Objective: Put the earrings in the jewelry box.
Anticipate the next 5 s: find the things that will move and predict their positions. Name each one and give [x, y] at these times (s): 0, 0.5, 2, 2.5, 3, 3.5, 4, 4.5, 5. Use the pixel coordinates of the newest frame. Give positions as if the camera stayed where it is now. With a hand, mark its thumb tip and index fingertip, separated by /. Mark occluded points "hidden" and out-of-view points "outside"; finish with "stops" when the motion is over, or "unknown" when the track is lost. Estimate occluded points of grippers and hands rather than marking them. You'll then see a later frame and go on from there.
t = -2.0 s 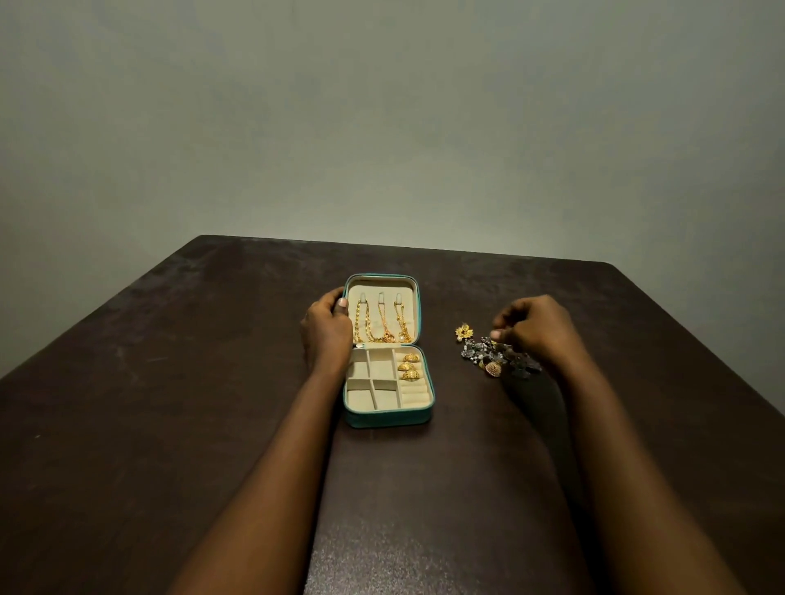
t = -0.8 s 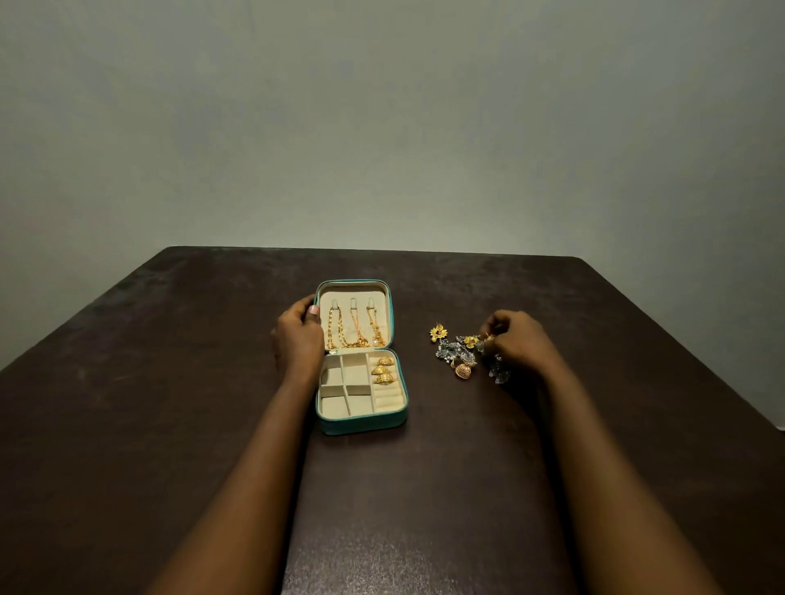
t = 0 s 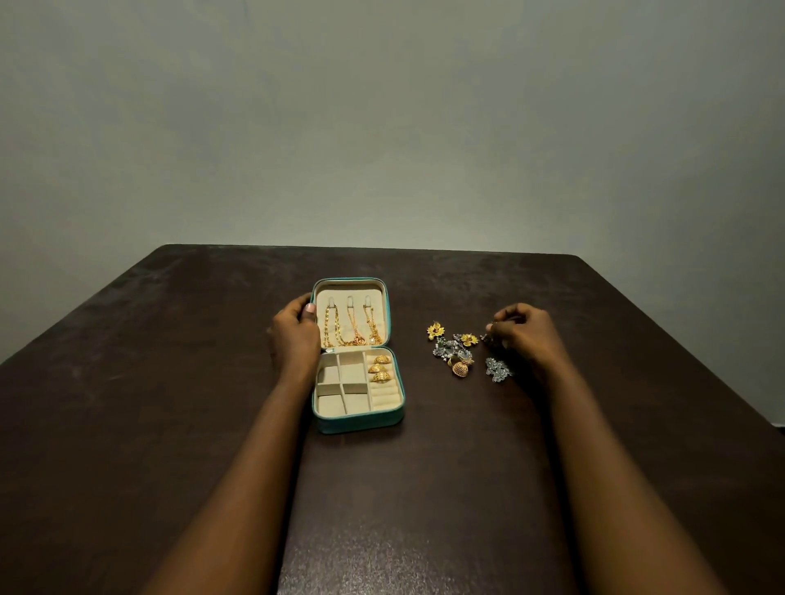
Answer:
gold ring: hidden hidden hidden hidden [439, 325] [420, 322] [388, 356] [384, 375] [383, 374]
right hand: [490, 329]/[493, 323] [464, 334]/[462, 332] [472, 328]/[468, 329] [469, 356]/[473, 353] [446, 326]/[439, 329] [421, 336]/[413, 329] [395, 350]/[383, 345] [386, 367]/[376, 357] [389, 369]/[378, 357]

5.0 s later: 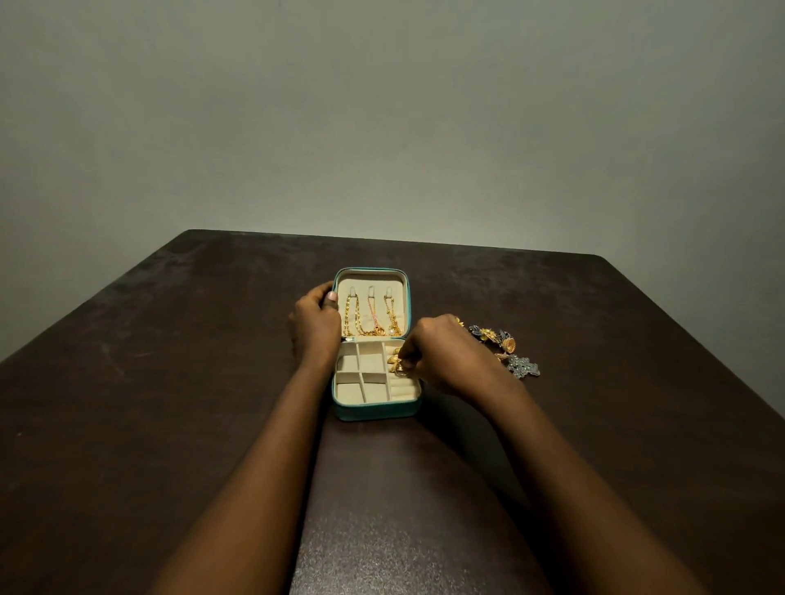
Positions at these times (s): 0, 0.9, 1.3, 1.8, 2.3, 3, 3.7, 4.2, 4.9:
silver ring: hidden hidden hidden hidden hidden hidden [470, 341] [472, 334] [421, 345]
right hand: [408, 360]/[397, 348] [403, 369]/[395, 354] [410, 362]/[397, 354] [411, 364]/[405, 354] [405, 367]/[406, 355] [476, 333]/[469, 332] [502, 321]/[491, 313] [477, 328]/[475, 329] [426, 344]/[416, 338]

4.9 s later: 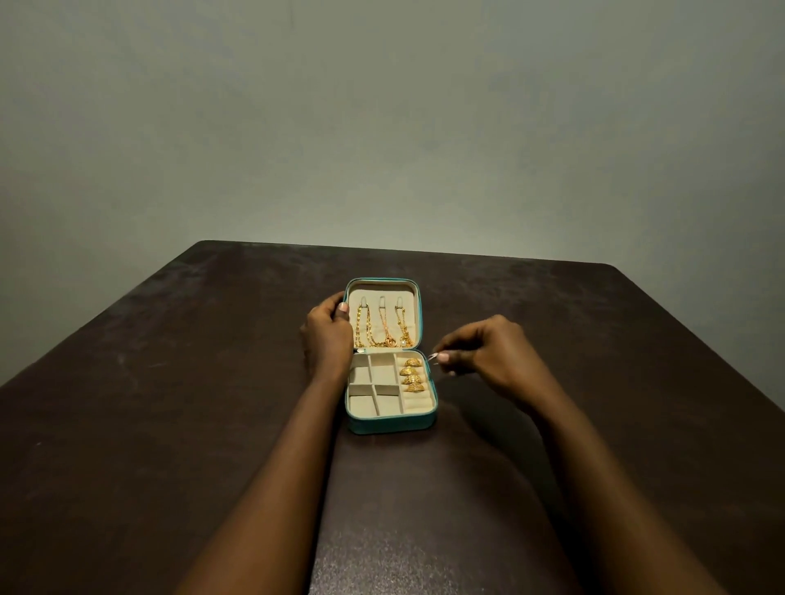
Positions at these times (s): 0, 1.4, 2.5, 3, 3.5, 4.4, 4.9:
silver ring: [433, 357] [416, 389] stops
silver cluster earring: [529, 383] [529, 383] [529, 383] [529, 383] [529, 383] [531, 385] [537, 338]
left hand: [338, 303]/[341, 291] [339, 303]/[342, 291] [339, 307]/[341, 299] [337, 309]/[339, 307] [470, 318]/[471, 299] [523, 378]/[522, 361] [528, 350]/[526, 339]
right hand: [438, 356]/[428, 349] [420, 380]/[418, 367] [511, 361]/[510, 356] [507, 345]/[501, 335] [535, 352]/[528, 343] [537, 371]/[531, 355] [536, 368]/[528, 350]

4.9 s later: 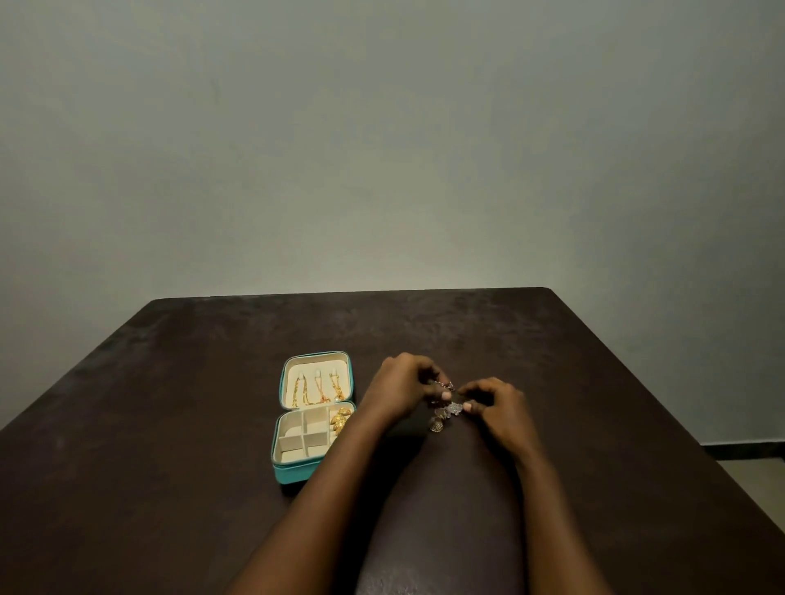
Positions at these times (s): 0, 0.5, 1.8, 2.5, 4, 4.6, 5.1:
silver cluster earring: [444, 389] [392, 362] [362, 354] [308, 393] [284, 435] hidden hidden
silver cluster earring: [455, 409] hidden [386, 356] [319, 388] hidden hidden hidden
left hand: [447, 394]/[446, 384] [386, 359]/[398, 353] [356, 343]/[370, 334] [304, 380]/[309, 378] [279, 415]/[284, 414] [285, 428]/[280, 411] [298, 412]/[286, 386]
right hand: [463, 406]/[456, 389] [449, 384]/[448, 382] [387, 348]/[383, 345] [323, 379]/[324, 383] [318, 413]/[304, 410] stops

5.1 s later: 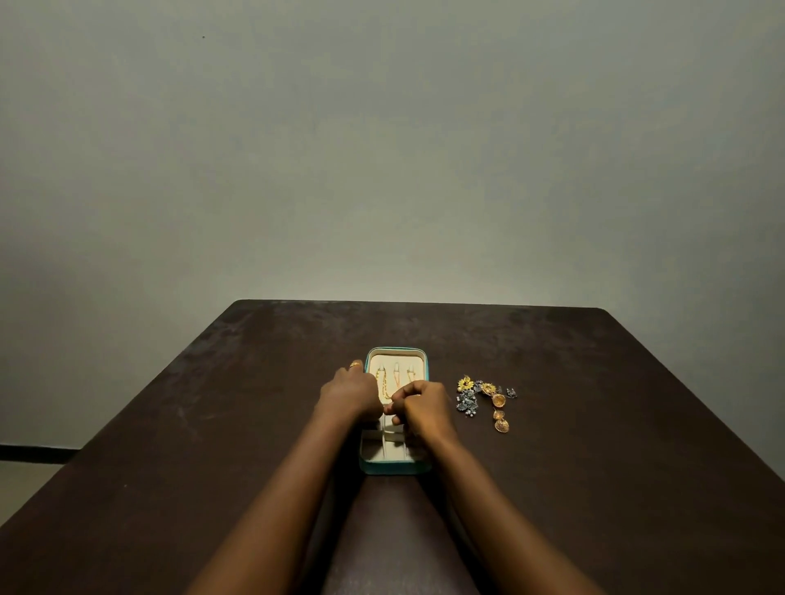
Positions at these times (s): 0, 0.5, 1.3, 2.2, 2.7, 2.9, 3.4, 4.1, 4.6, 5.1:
rose-gold bell earring: [500, 423] [500, 423] [500, 423] [515, 412] [522, 406] [526, 378] [544, 374] [540, 373] [536, 384] hidden
rose-gold bell earring: [498, 400] [498, 400] [498, 400] [498, 400] [498, 400] [498, 400] [498, 400] [488, 388] [496, 375] [492, 378]
left hand: [378, 404]/[365, 381] [366, 416]/[372, 402] [409, 389]/[407, 380] [461, 376]/[462, 378] [482, 375]/[469, 378] [484, 380]/[473, 379] [477, 380]/[485, 379] [488, 383]/[486, 374] [492, 366]/[498, 358] [483, 367]/[491, 363]
right hand: [402, 410]/[393, 402] [404, 411]/[398, 405] [426, 408]/[419, 400] [485, 404]/[493, 404] [515, 390]/[515, 391] [530, 374]/[527, 369] [539, 373]/[545, 360] [538, 366]/[542, 362] [529, 372]/[532, 367] [494, 385]/[494, 375]

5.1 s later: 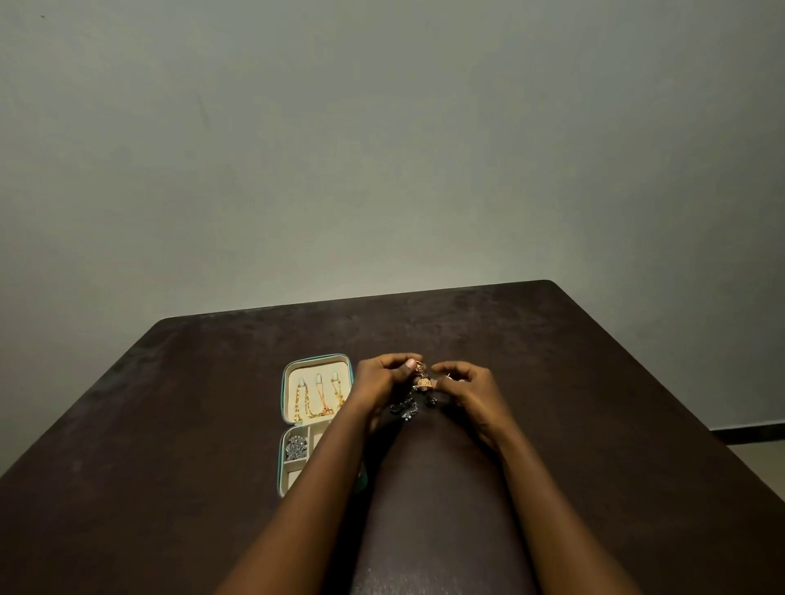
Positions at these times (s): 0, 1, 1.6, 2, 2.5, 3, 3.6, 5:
rose-gold bell earring: hidden hidden hidden hidden [452, 405] [452, 405] [452, 404] [350, 381]
rose-gold bell earring: [422, 378] [419, 381] [424, 387] [419, 378] [418, 376] [412, 374] [409, 376] [315, 379]
left hand: [415, 365]/[423, 360] [407, 368]/[418, 365] [416, 372]/[425, 368] [415, 366]/[419, 363] [411, 361]/[417, 359] [405, 360]/[416, 355] [401, 362]/[410, 357] [322, 365]/[325, 361]
right hand: [428, 383]/[427, 372] [445, 400]/[433, 388] [432, 381]/[430, 385] [421, 376]/[425, 382] [444, 373]/[445, 372] [455, 381]/[453, 384] [449, 380]/[450, 394] [341, 383]/[337, 368]

